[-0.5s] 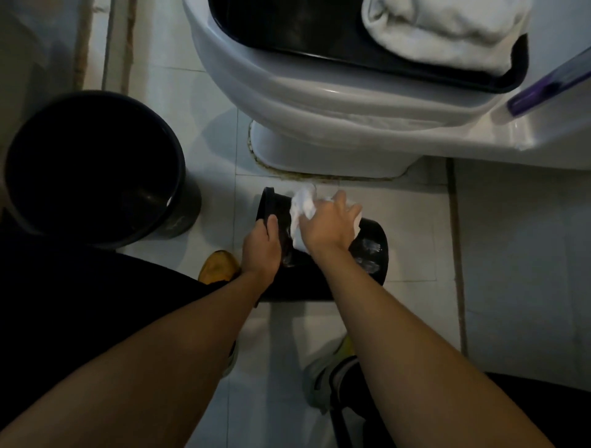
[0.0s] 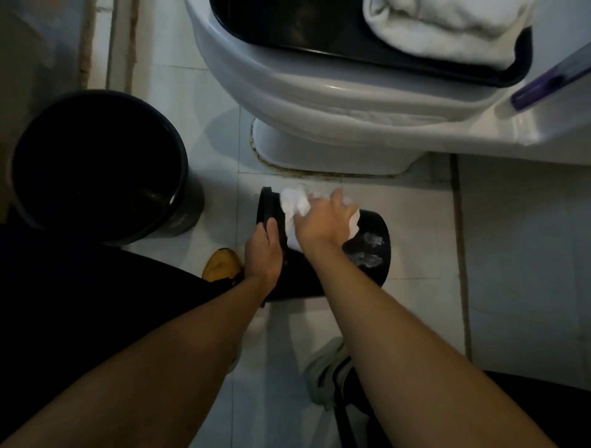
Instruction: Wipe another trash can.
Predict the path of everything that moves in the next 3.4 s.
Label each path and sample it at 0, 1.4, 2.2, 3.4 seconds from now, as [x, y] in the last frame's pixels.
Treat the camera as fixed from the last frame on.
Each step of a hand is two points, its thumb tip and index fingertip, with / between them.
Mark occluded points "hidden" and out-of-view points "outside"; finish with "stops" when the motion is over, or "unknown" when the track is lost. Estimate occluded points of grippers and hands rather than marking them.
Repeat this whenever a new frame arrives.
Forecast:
white wiping towel: [312, 212] [311, 233] [359, 229] [341, 245]
left hand: [269, 217]/[279, 233] [269, 206]/[278, 224] [270, 199]/[279, 218] [268, 193]/[267, 209]
right hand: [299, 212]/[313, 203] [303, 263]/[307, 237] [352, 237]/[360, 222] [328, 271]/[338, 248]

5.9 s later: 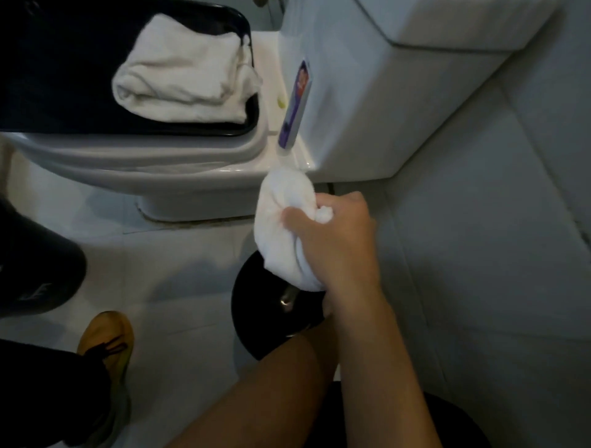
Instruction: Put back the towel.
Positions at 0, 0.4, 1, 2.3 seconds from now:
white wiping towel: [289, 229] [379, 227] [396, 227] outside
right hand: [289, 206]/[299, 217] [379, 212]/[385, 225] [392, 214]/[402, 214] [54, 88]/[93, 47]

